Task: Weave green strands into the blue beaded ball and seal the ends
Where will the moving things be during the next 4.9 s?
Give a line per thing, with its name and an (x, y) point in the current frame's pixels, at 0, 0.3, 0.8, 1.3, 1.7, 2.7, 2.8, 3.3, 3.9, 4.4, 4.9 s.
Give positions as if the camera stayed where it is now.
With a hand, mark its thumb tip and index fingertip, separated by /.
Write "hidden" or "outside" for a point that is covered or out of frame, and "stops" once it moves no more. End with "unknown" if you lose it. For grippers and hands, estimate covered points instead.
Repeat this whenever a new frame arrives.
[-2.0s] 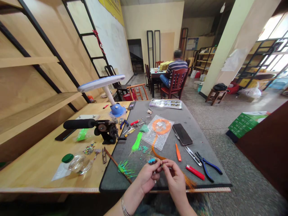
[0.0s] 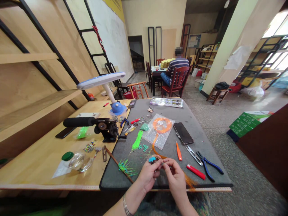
blue beaded ball: (152, 160) (152, 159) (152, 160) (151, 158) (150, 158) (154, 146) (152, 145) (150, 141) stops
red lighter: (196, 172) (196, 172) (196, 172) (196, 172) (188, 168) (171, 160) (169, 159) (164, 157) (162, 156) stops
left hand: (163, 159)/(160, 160) (163, 159)/(160, 160) (163, 160)/(159, 160) (162, 159)/(159, 160) (160, 156)/(159, 157) (165, 149)/(162, 149) (164, 148)/(160, 148) (161, 144)/(157, 146) stops
right hand: (165, 164)/(164, 167) (165, 164)/(164, 167) (165, 164)/(163, 167) (168, 164)/(167, 166) (188, 156)/(187, 156) (171, 149)/(168, 163) (169, 148)/(166, 162) (166, 146)/(158, 157) (163, 146)/(157, 156) stops

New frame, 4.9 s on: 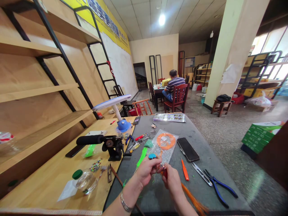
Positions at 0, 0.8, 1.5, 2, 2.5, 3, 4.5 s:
blue beaded ball: (152, 157) (152, 156) (152, 166) (152, 169) (144, 184) (143, 195) (153, 182)
red lighter: (165, 172) (165, 172) (197, 181) (200, 183) (203, 187) stops
left hand: (164, 160)/(158, 164) (163, 159)/(159, 163) (159, 166)/(159, 168) (159, 170)/(160, 172) (155, 189)/(153, 186) (156, 200)/(152, 201) (165, 186)/(163, 189)
right hand: (166, 162)/(160, 174) (165, 161)/(160, 173) (195, 181)/(196, 181) (195, 186)/(195, 180) (184, 215)/(179, 210) (173, 215)/(171, 214) (186, 186)/(187, 188)

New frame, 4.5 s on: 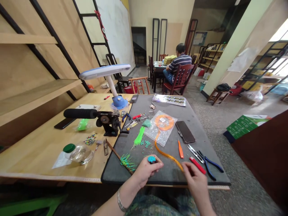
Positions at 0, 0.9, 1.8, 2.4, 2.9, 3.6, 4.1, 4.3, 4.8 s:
blue beaded ball: (152, 159) (153, 164) (147, 162) (145, 163) (145, 166) (145, 163) (147, 167) stops
thin green strand: hidden hidden (155, 163) (154, 166) (159, 169) (157, 163) (160, 161) (160, 160) (161, 158)
left hand: (164, 164)/(161, 165) (163, 169)/(161, 170) (158, 165)/(156, 161) (156, 165)/(155, 160) (158, 169)/(157, 168) (157, 170)/(153, 162) (159, 173)/(156, 172) (160, 173)/(157, 175) (160, 171)/(155, 174)
right hand: (183, 165)/(182, 165) (173, 154)/(171, 156) (163, 169)/(163, 160) (160, 171)/(160, 161) (160, 171)/(160, 160) (160, 166)/(160, 171) (158, 164)/(159, 169) stops

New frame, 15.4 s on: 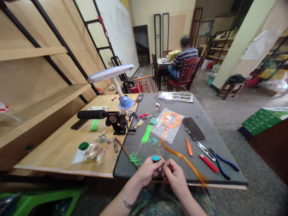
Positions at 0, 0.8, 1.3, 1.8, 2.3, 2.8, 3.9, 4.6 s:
left hand: (165, 160)/(163, 165) (165, 161)/(163, 165) (163, 158)/(163, 162) (169, 161)/(170, 164) (170, 158)/(172, 161) (169, 159)/(169, 162) stops
right hand: (162, 165)/(166, 171) (163, 166)/(166, 171) (173, 177)/(169, 175) (199, 152)/(198, 153) (175, 166)/(173, 168) (169, 165)/(169, 170) stops

